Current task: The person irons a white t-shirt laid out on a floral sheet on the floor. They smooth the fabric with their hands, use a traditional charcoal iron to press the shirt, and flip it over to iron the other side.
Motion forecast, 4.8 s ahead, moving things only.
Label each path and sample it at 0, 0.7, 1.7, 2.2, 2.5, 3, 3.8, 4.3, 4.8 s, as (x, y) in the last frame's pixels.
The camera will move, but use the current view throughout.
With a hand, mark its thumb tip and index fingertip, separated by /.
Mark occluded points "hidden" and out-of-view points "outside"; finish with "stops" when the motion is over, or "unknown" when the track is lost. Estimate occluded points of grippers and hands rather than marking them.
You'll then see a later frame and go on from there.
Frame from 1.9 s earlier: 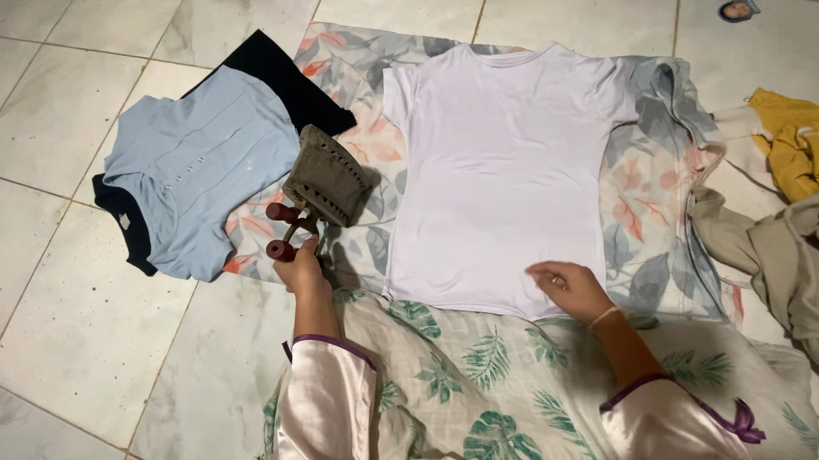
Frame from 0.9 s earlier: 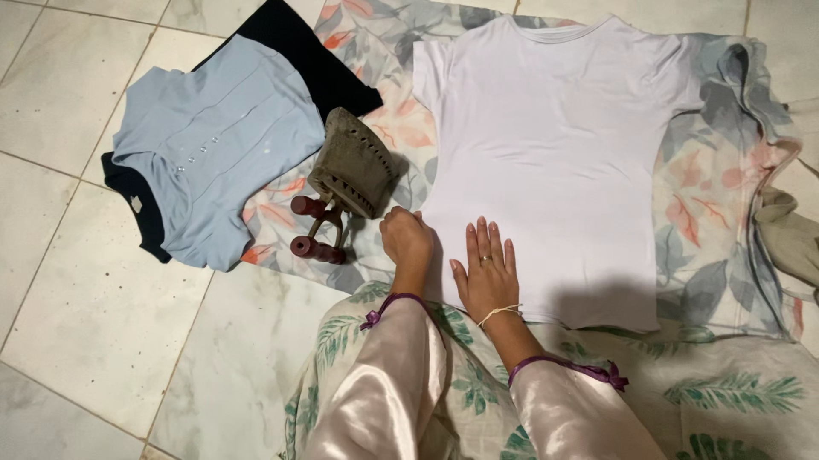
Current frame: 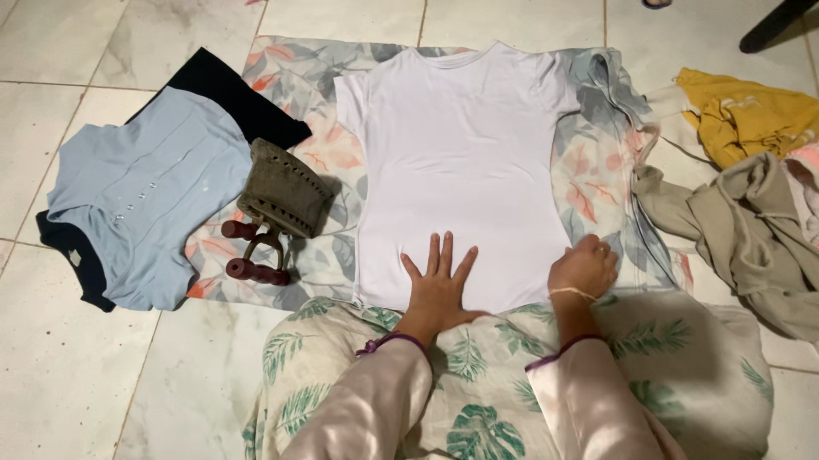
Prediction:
charcoal iron with red handle: (282, 204) (282, 204) (282, 204) (274, 185) (326, 178) (453, 233) (434, 247) (405, 241) (392, 243)
left hand: (488, 317)/(472, 250) (411, 228)/(399, 198) (278, 272)/(233, 283) (242, 194)/(244, 207) (319, 145)/(319, 163) (482, 169)/(463, 192) (453, 185)/(437, 209) (419, 182)/(403, 204) (403, 187)/(389, 209)
right hand: (567, 250)/(581, 247) (519, 225)/(520, 202) (496, 267)/(505, 233) (503, 283)/(512, 245) (500, 267)/(505, 234) (500, 264)/(499, 233) (486, 259)/(489, 229) (486, 258)/(490, 229) (510, 260)/(507, 232)

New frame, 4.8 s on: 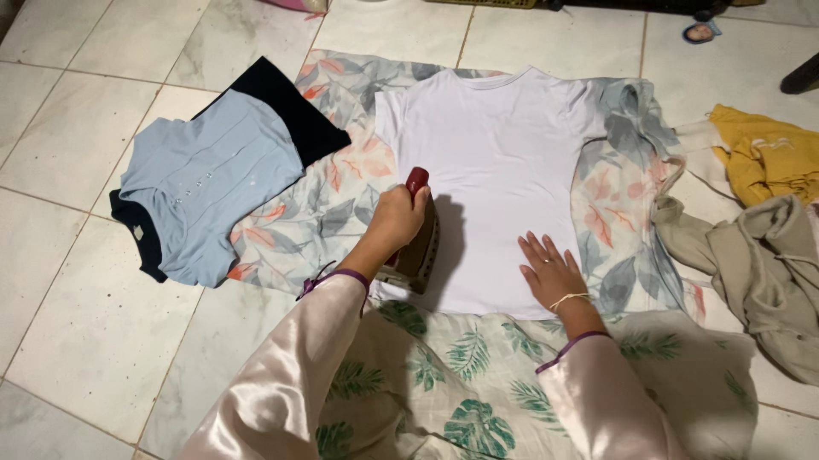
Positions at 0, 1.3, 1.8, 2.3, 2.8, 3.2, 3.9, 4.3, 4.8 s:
charcoal iron with red handle: (409, 240) (542, 244) (495, 246) (445, 240) (398, 239) (393, 240) (441, 240) (469, 241) (445, 244)
left hand: (424, 188)/(409, 208) (576, 190)/(548, 205) (525, 190)/(501, 202) (465, 185)/(442, 200) (400, 186)/(381, 204) (397, 193)/(378, 206) (465, 224)/(450, 215) (489, 215)/(469, 210) (458, 222)/(438, 218)
right hand: (523, 268)/(523, 242) (568, 264)/(561, 241) (565, 271)/(564, 236) (565, 277)/(568, 235) (570, 279)/(568, 237) (581, 273)/(588, 242) (567, 263)/(574, 279) (572, 263)/(576, 274) (577, 266)/(578, 272)

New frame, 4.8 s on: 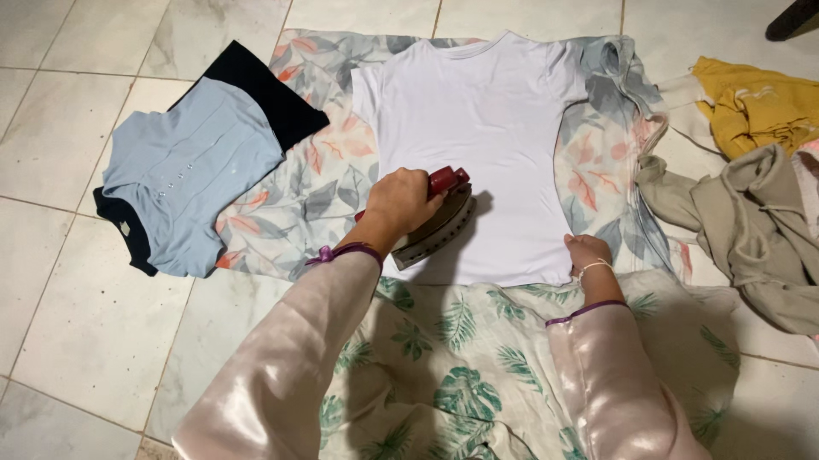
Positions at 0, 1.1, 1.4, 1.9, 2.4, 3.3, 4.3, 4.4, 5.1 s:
charcoal iron with red handle: (430, 222) (503, 201) (479, 213) (519, 221) (542, 222) (440, 238) (379, 223) (381, 223) (412, 182)
left hand: (439, 199)/(420, 196) (532, 156)/(495, 166) (505, 170)/(469, 177) (548, 173)/(510, 184) (591, 195)/(552, 197) (467, 199)/(433, 194) (386, 190)/(357, 193) (384, 193)/(363, 189) (426, 135)/(408, 165)
right hand: (567, 238)/(568, 244) (563, 237)/(558, 206) (560, 237)/(559, 206) (553, 258)/(556, 257) (561, 247)/(572, 250) (567, 250)/(570, 264) (567, 245)/(577, 257) (565, 243)/(576, 251) (503, 225)/(518, 202)

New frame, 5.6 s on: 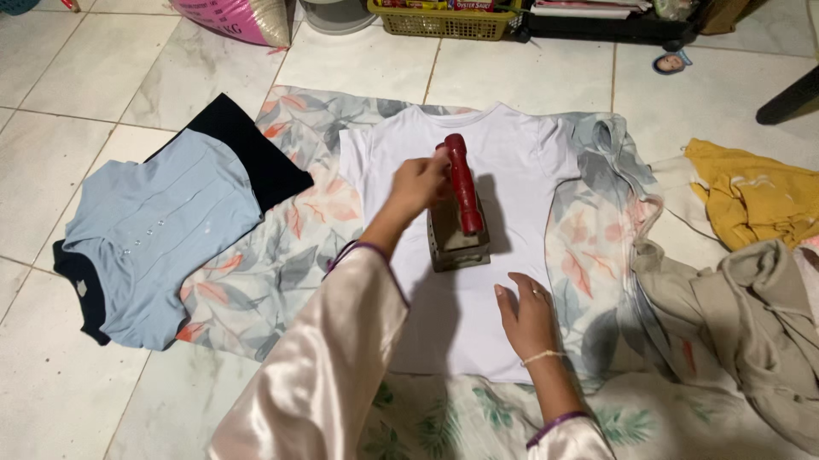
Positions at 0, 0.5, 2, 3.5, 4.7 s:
charcoal iron with red handle: (457, 215) (450, 197) (436, 170) (447, 160) (473, 152)
left hand: (441, 156)/(443, 181) (376, 207)/(366, 221) (368, 201)/(364, 218) stops
right hand: (499, 288)/(511, 276) (455, 158)/(468, 108) (428, 125)/(428, 78) (450, 113)/(445, 81) (475, 97)/(478, 70)

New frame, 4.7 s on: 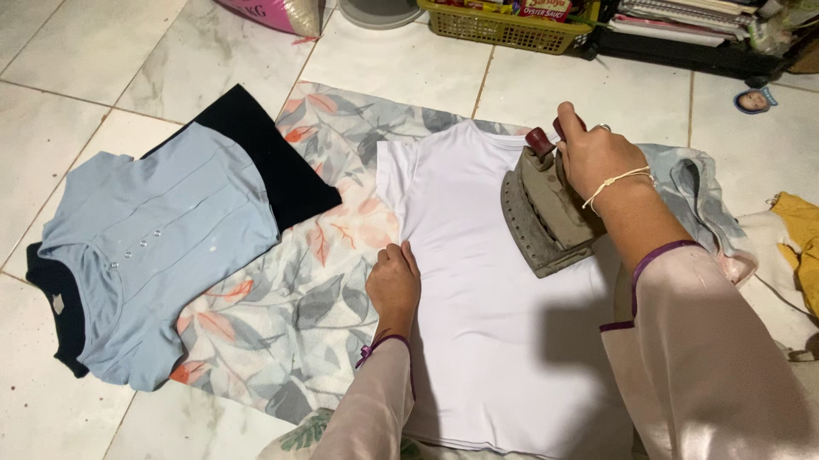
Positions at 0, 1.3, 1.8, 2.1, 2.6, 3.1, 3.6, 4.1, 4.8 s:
charcoal iron with red handle: (548, 208) (566, 202) (501, 221) (465, 232) (468, 233) (480, 229) (480, 235) (478, 234) (495, 226)
right hand: (560, 145)/(568, 114) (579, 144)/(610, 155) (488, 163)/(524, 170) (451, 182)/(483, 185) (456, 183)/(488, 180) (473, 175)/(503, 170) (466, 186)/(496, 176) (462, 187)/(498, 180) (486, 170)/(520, 172)

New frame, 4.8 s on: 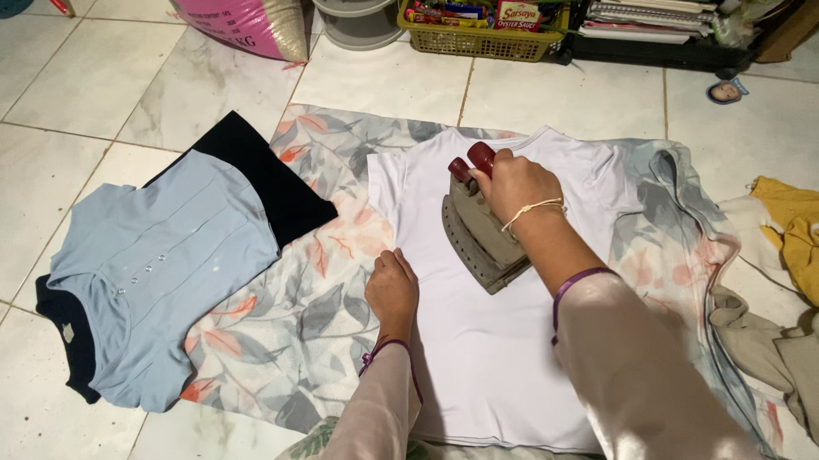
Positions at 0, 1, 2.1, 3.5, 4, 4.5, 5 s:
charcoal iron with red handle: (486, 226) (510, 225) (516, 222) (520, 219) (531, 212) stops
right hand: (473, 174)/(505, 174) (501, 174)/(534, 171) (509, 166)/(547, 171) (510, 167)/(547, 164) (526, 153)/(565, 159) (530, 148)/(567, 156) (533, 148)/(567, 149)

